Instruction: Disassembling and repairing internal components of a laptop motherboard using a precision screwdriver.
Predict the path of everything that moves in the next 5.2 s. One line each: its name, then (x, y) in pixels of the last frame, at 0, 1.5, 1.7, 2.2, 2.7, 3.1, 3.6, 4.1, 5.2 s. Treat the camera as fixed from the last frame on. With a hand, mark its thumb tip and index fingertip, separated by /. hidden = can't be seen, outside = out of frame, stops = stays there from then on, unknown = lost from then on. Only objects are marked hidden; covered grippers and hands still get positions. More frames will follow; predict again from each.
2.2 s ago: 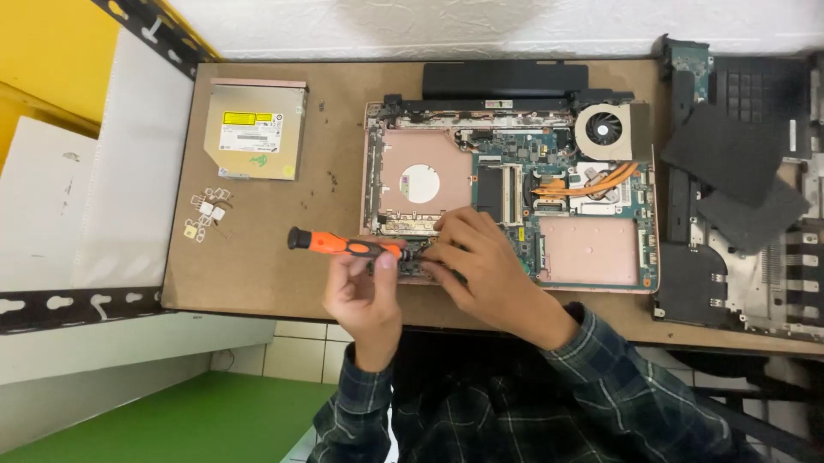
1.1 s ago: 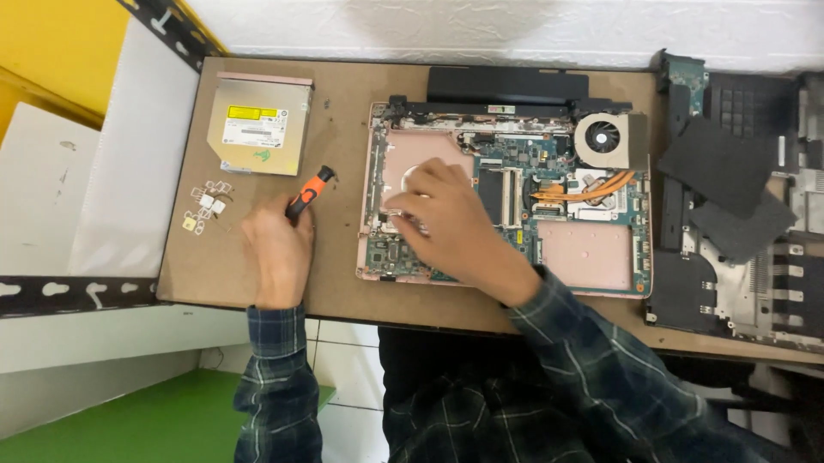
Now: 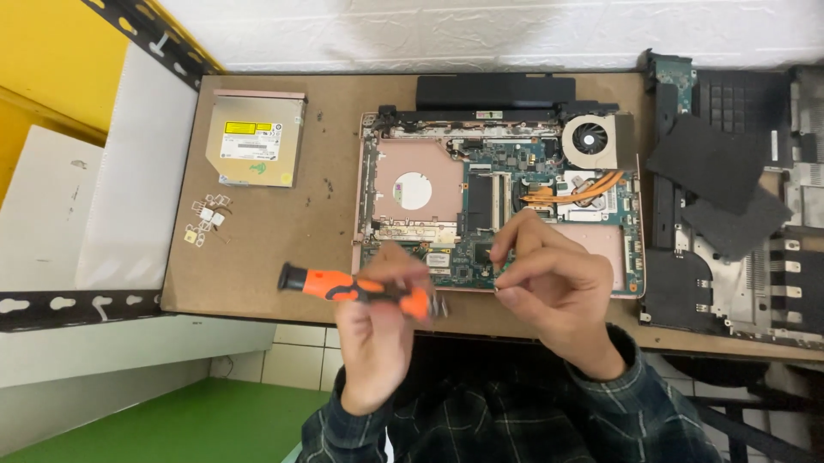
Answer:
orange and black precision screwdriver: (364, 291) (377, 363) (387, 352) (339, 285) (328, 222) (336, 228) (346, 229) (348, 233) (352, 250)
tiny dark screw: (496, 288) (493, 309) (492, 296) hidden hidden hidden hidden hidden hidden
left hand: (384, 303)/(428, 275) (422, 345)/(413, 332) (454, 334)/(430, 315) (388, 288)/(376, 270) (359, 227)/(353, 217) (363, 233)/(358, 225) (373, 231)/(364, 227) (376, 234)/(366, 229) (379, 243)/(365, 248)
right hand: (500, 290)/(498, 286) (497, 306)/(492, 298) (496, 297)/(492, 286) (463, 262)/(460, 249) (436, 269)/(430, 255) (436, 269)/(430, 255) (436, 270)/(430, 256) (434, 271)/(429, 256) (329, 243)/(316, 229)

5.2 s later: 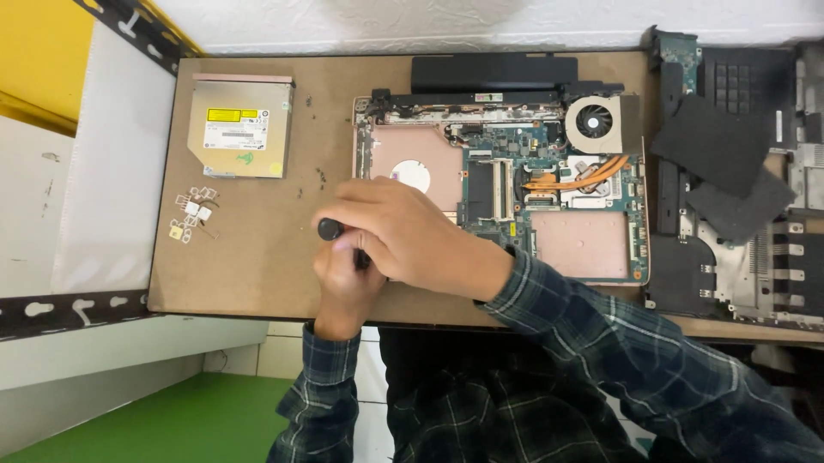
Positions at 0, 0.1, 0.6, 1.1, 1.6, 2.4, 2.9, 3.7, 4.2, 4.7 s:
orange and black precision screwdriver: (353, 242) (351, 241) (350, 231) (352, 220) (359, 222) (371, 215) (360, 216) (366, 209) (355, 217) (356, 220)
left hand: (380, 234)/(364, 240) (391, 230)/(366, 236) (391, 242)/(371, 250) (394, 236)/(378, 231) (381, 221)/(372, 213) (380, 235)/(384, 234) (388, 232)/(383, 221) (380, 225)/(385, 215) (374, 231)/(379, 215) (386, 227)/(378, 224)
right hand: (330, 236)/(315, 222) (330, 249)/(327, 233) (324, 241)/(314, 226) (329, 233)/(316, 211) (336, 251)/(331, 220) (346, 229)/(332, 212) (347, 222)/(329, 202) (353, 225)/(335, 204) (352, 211)/(332, 207) (352, 218)/(325, 208)

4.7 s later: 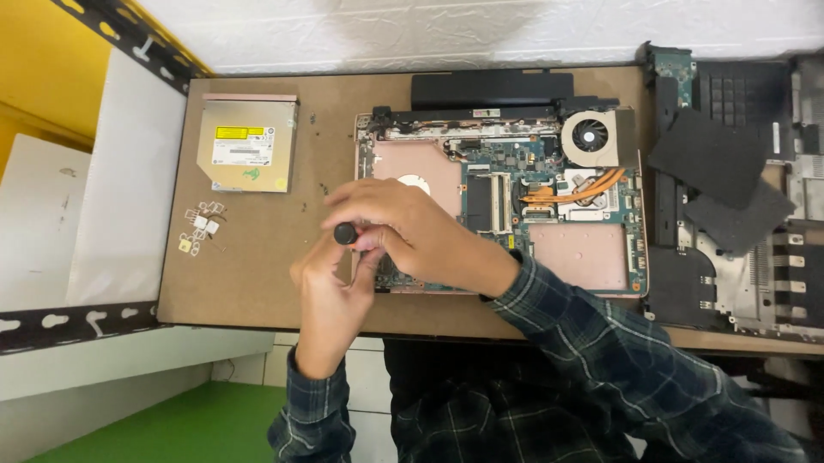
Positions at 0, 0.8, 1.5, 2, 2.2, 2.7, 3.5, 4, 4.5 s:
right hand: (349, 237)/(324, 229) (338, 251)/(330, 209) (345, 241)/(324, 190) (341, 245)/(320, 179) (341, 253)/(323, 188) (341, 242)/(322, 158) (339, 257)/(329, 180) (339, 253)/(331, 183) (342, 260)/(339, 180)

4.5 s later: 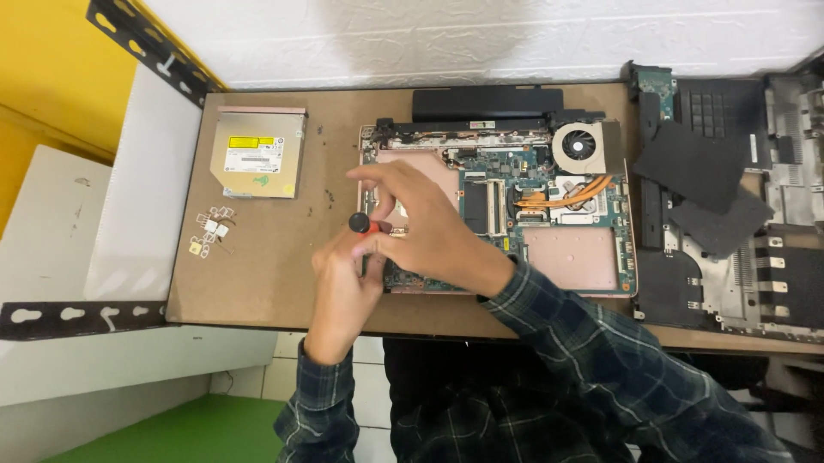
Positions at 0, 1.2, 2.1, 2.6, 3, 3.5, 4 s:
orange and black precision screwdriver: (367, 230) (345, 283) (356, 282) (357, 280) (252, 294) (347, 262) (314, 271)
left hand: (383, 244)/(389, 238) (371, 279)/(367, 274) (384, 280)/(371, 276) (384, 277)/(371, 276) (272, 281)/(277, 282) (358, 261)/(356, 259) (312, 286)/(306, 264)
right hand: (346, 252)/(346, 177) (406, 267)/(391, 247) (407, 268)/(391, 249) (406, 268)/(393, 249) (489, 241)/(474, 206) (591, 274)/(593, 255) (585, 273)/(586, 258)

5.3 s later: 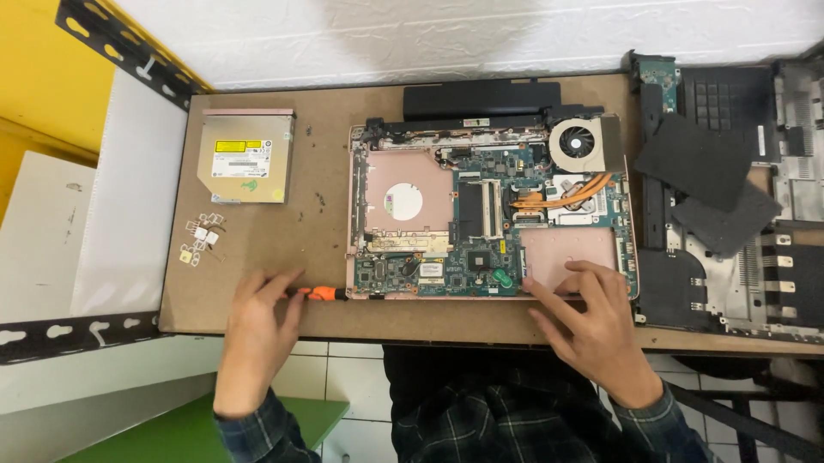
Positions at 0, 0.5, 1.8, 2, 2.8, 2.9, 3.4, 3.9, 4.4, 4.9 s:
left hand: (298, 297)/(301, 269) (330, 253)/(332, 248) (298, 257)/(298, 251) (299, 252)/(294, 250) (280, 251)/(274, 250) (278, 250)/(272, 249) (270, 253)/(271, 255) (273, 248)/(269, 243) stops
right hand: (533, 307)/(528, 280) (534, 306)/(531, 281) (536, 303)/(535, 280) (542, 320)/(536, 304) (393, 395)/(397, 392) (398, 397)/(406, 391) (409, 385)/(422, 377) (404, 387)/(417, 376) (414, 373)/(423, 376) (416, 369)/(422, 373)

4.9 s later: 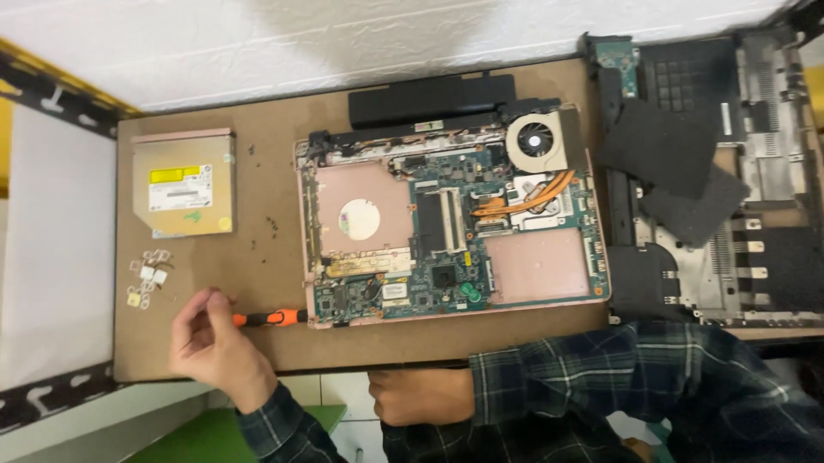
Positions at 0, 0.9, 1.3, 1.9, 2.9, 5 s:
left hand: (216, 297)/(211, 293) (199, 298)/(206, 298) (212, 293)/(208, 293) (247, 280)/(236, 264) (260, 269)/(260, 254) (193, 277)/(177, 280)

